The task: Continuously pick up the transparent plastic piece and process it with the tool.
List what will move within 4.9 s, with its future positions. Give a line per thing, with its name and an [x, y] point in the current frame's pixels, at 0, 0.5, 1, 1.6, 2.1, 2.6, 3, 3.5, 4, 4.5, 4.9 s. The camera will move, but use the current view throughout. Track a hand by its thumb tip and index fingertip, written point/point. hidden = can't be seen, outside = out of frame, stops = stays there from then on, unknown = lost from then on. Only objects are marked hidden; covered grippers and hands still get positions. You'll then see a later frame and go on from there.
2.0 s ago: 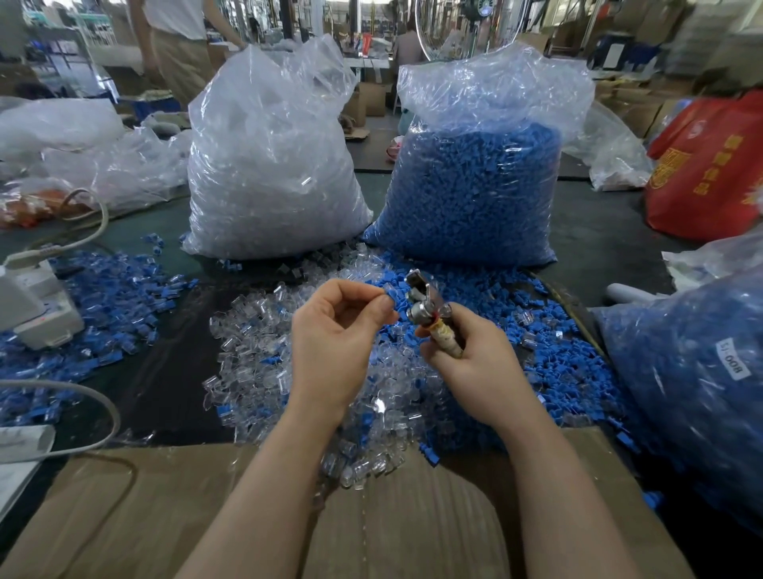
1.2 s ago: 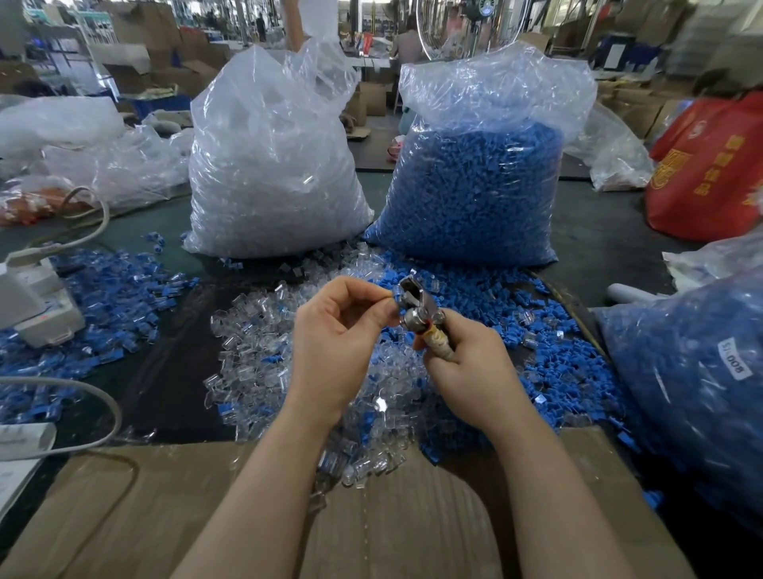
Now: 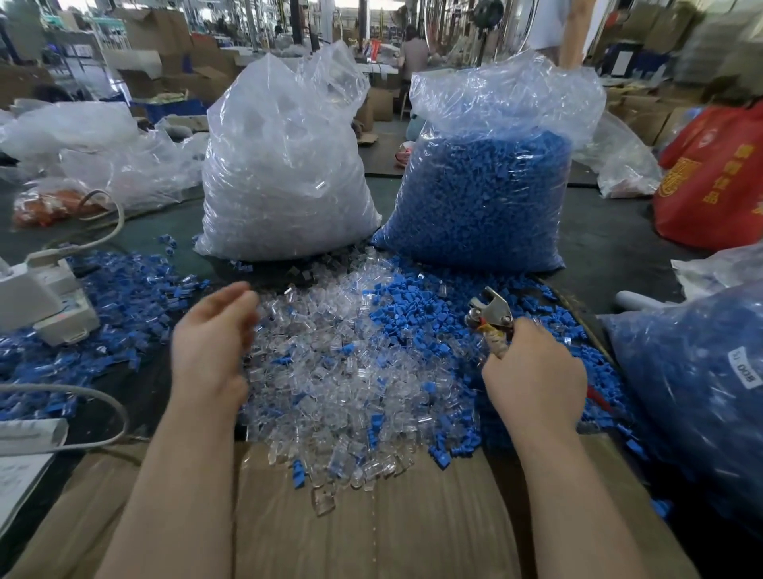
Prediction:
metal pliers with taped handle: [491, 320] [483, 337] [482, 339] [498, 337] [487, 335] [473, 338] [471, 333] [489, 319] [464, 345] [460, 344] [462, 327]
small transparent plastic piece: hidden hidden [347, 335] [355, 333] [368, 326] [368, 328] [368, 330] [373, 330] stops
left hand: [255, 298]/[248, 285] [345, 345]/[343, 336] [353, 338]/[346, 329] [363, 341]/[354, 326] [372, 332]/[366, 327] [375, 337]/[371, 319] [376, 339]/[371, 322] [382, 338]/[375, 320] stops
right hand: [501, 346]/[513, 342] [498, 363]/[504, 360] [492, 367]/[504, 365] [506, 368]/[524, 360] [495, 359]/[507, 358] [481, 360]/[490, 358] [486, 360]/[494, 361] [497, 346]/[507, 351] [470, 363]/[484, 372] [466, 359]/[475, 364] [451, 341]/[469, 352]

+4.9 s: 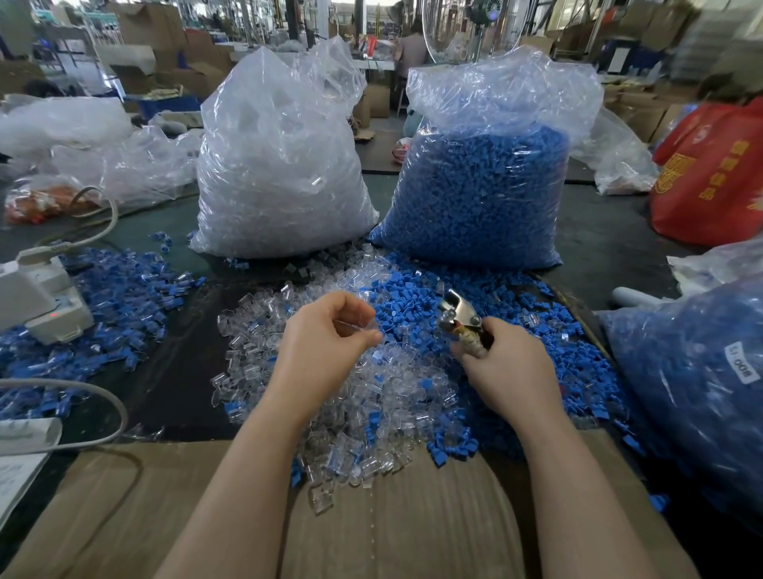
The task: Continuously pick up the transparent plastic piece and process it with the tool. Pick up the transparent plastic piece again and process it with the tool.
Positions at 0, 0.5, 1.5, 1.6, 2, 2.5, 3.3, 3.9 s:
metal pliers with taped handle: [461, 324] [430, 314] [442, 306] [450, 301] [452, 295] [434, 305] [450, 296] [459, 292]
small transparent plastic piece: [374, 326] [403, 326] [405, 320] [406, 318] [409, 321] [405, 321] [406, 310] [418, 313]
left hand: [382, 333]/[376, 319] [412, 332]/[413, 324] [409, 334]/[412, 304] [410, 332]/[408, 305] [415, 332]/[410, 312] [410, 326]/[412, 316] [414, 317]/[407, 301] [420, 326]/[421, 300]
right hand: [451, 338]/[469, 349] [410, 339]/[419, 331] [425, 325]/[417, 319] [426, 319]/[421, 318] [422, 317]/[422, 310] [408, 324]/[417, 322] [418, 312]/[427, 316] [425, 308]/[434, 312]

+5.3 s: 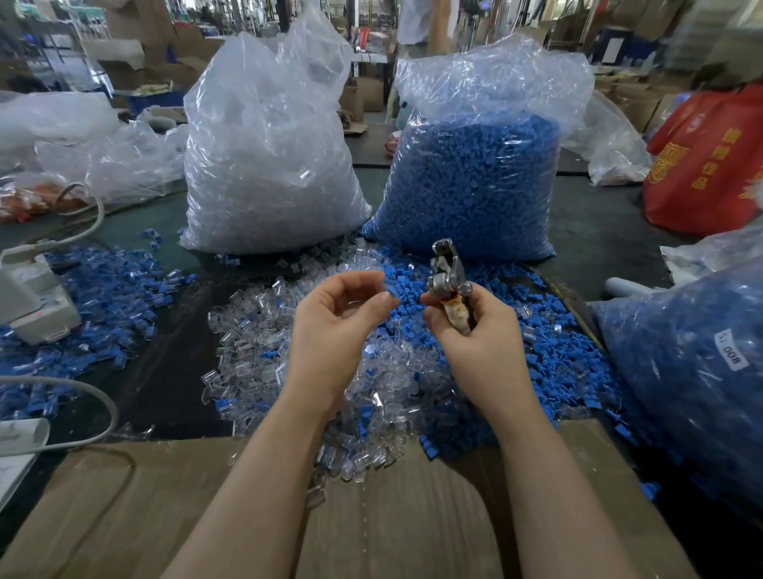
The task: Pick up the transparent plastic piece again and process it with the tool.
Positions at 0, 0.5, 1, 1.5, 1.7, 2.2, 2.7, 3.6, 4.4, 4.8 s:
metal pliers with taped handle: [449, 286] [422, 313] [420, 315] [419, 315] [418, 315] [418, 319] [426, 311] [426, 314] [403, 309] [488, 287]
small transparent plastic piece: [390, 290] [395, 289] [394, 293] [392, 293] [392, 294] [391, 295] [314, 266] [159, 325] hidden hidden
left hand: [393, 300]/[385, 278] [392, 302]/[387, 277] [393, 305]/[385, 278] [392, 305]/[384, 278] [391, 307]/[385, 279] [388, 307]/[385, 282] [315, 275]/[319, 262] [151, 319]/[160, 309] [390, 299]/[381, 293] [274, 300]/[266, 296]
right hand: [425, 309]/[424, 308] [412, 338]/[412, 328] [425, 347]/[414, 337] [422, 349]/[415, 335] [424, 349]/[415, 332] [424, 348]/[425, 347] [432, 346]/[441, 345] [431, 349]/[440, 346] [428, 357]/[423, 304] [505, 338]/[531, 325]

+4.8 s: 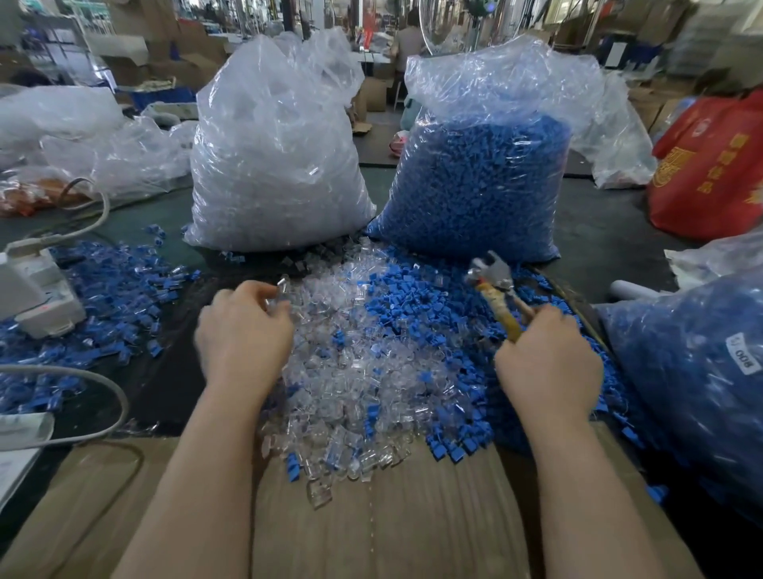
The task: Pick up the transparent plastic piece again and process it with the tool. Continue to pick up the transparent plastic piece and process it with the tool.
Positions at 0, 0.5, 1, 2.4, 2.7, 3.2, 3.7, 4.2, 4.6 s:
metal pliers with taped handle: [495, 288] [490, 323] [472, 293] [477, 259] [471, 256] [440, 264] [427, 269] [449, 268] [431, 300]
small transparent plastic piece: hidden hidden [316, 333] [406, 307] [408, 310] [409, 303] [410, 302] [400, 295] [388, 284]
left hand: [281, 298]/[272, 293] [271, 336]/[270, 352] [318, 330]/[318, 324] [409, 317]/[412, 295] [410, 321]/[409, 305] [408, 312]/[412, 294] [411, 313]/[417, 287] [404, 306]/[400, 280] [394, 297]/[385, 271]
right hand: [512, 339]/[538, 327] [508, 358]/[524, 364] [476, 328]/[484, 334] [444, 301]/[445, 306] [430, 302]/[432, 300] [421, 300]/[428, 310] [414, 308]/[417, 314] [426, 313]/[431, 310] [430, 352]/[438, 338]

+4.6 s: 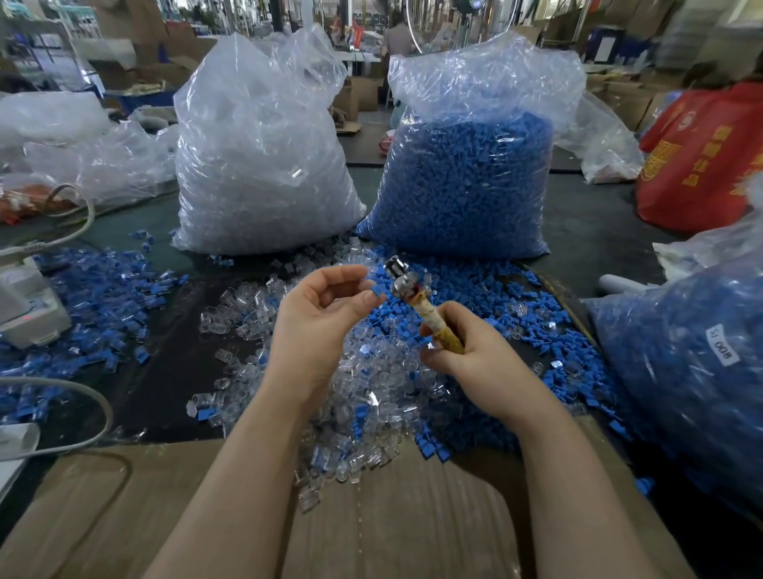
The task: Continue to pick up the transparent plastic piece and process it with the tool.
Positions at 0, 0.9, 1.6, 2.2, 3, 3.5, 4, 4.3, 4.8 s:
metal pliers with taped handle: [417, 300] [403, 312] [440, 291] [479, 309] [475, 321] [465, 282] [456, 258] [450, 259] [420, 272]
small transparent plastic piece: [373, 285] [371, 290] [161, 299] hidden hidden hidden hidden hidden hidden
small transparent plastic piece: hidden hidden hidden hidden hidden [341, 301] [379, 307] [386, 310] [390, 304]
left hand: [379, 298]/[369, 272] [371, 299]/[363, 274] [157, 289]/[166, 291] [167, 305]/[175, 298] [271, 346]/[273, 358] [346, 308]/[337, 296] [388, 319]/[380, 300] [399, 324]/[382, 306] [404, 316]/[391, 305]
right hand: [417, 352]/[425, 338] [426, 366]/[423, 347] [446, 318]/[453, 311] [500, 348]/[514, 350] [496, 359]/[510, 351] [461, 313]/[471, 317] [418, 298]/[419, 299] [410, 298]/[415, 302] [401, 309]/[412, 318]

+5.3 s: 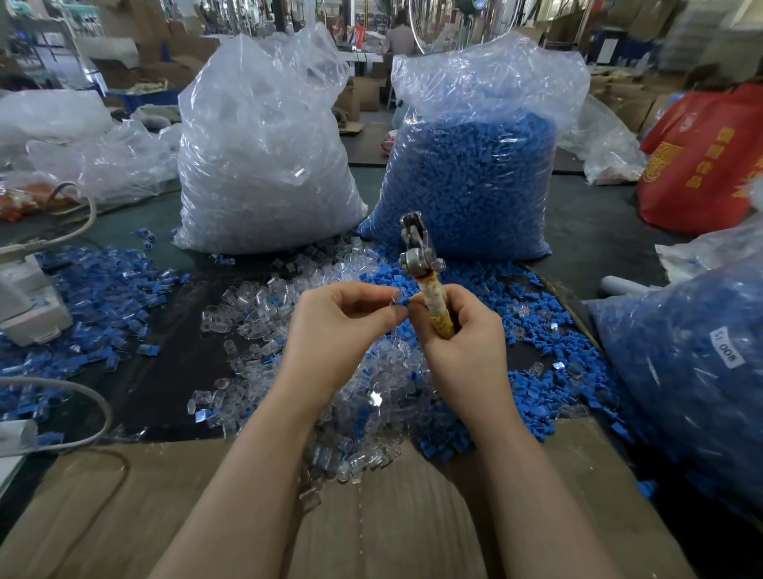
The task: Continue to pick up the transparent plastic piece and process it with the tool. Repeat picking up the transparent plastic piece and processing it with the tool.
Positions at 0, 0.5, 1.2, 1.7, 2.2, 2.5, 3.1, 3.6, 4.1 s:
metal pliers with taped handle: [424, 272] [423, 272] [421, 305] [424, 275] [423, 275] [421, 276] [411, 312] [412, 287] [410, 290]
small transparent plastic piece: [398, 302] [398, 300] [370, 281] [402, 302] [403, 302] [400, 301] [372, 288] [401, 311] [400, 312]
left hand: [402, 311]/[399, 293] [400, 308]/[399, 291] [377, 296]/[365, 276] [399, 307]/[403, 292] [403, 309]/[405, 290] [400, 309]/[402, 291] [372, 299]/[368, 278] [399, 316]/[403, 304] [405, 321]/[406, 308]
right hand: [407, 306]/[411, 315] [405, 306]/[414, 322] [420, 349]/[428, 341] [406, 309]/[417, 322] [407, 305]/[420, 323] [407, 308]/[419, 322] [411, 350]/[424, 344] [398, 320]/[410, 327] [403, 325]/[411, 329]

